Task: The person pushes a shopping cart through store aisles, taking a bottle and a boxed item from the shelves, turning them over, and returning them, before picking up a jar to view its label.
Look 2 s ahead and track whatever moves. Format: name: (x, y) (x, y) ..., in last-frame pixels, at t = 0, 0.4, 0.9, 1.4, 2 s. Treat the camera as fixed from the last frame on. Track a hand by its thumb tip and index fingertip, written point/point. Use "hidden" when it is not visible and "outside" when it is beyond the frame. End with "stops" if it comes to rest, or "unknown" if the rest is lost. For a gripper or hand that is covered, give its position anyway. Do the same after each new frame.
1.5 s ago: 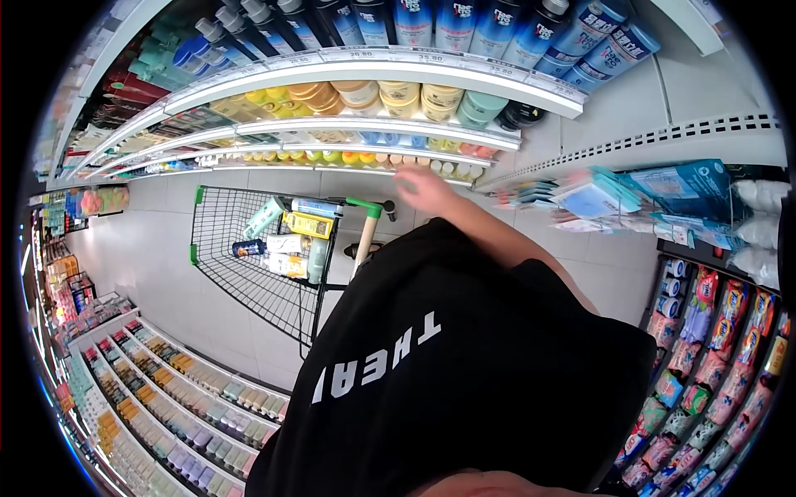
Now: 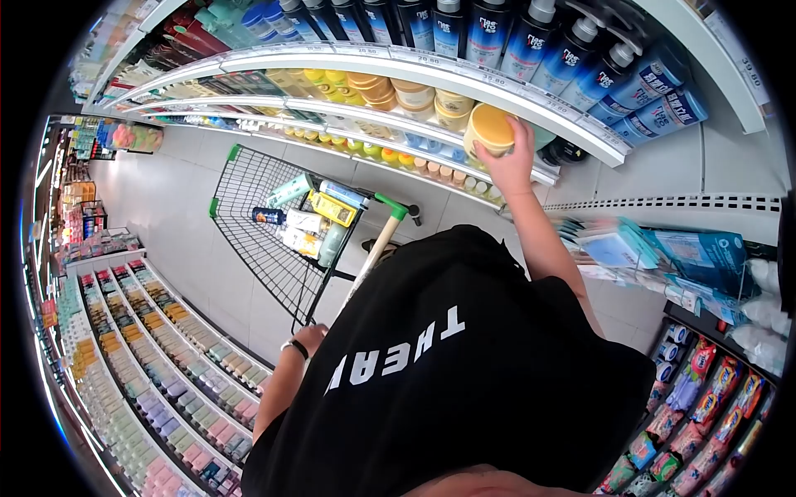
cream jar with gold lid: (489, 132) (449, 194) (427, 216) (429, 233) (435, 234)
left hand: (330, 340)/(323, 333) (366, 231)/(377, 209) (376, 193)/(440, 191) (375, 206)/(430, 195) unknown
right hand: (478, 144)/(507, 117) (484, 169)/(451, 143) (452, 196)/(434, 180) (453, 199)/(425, 192) (465, 189)/(432, 195)

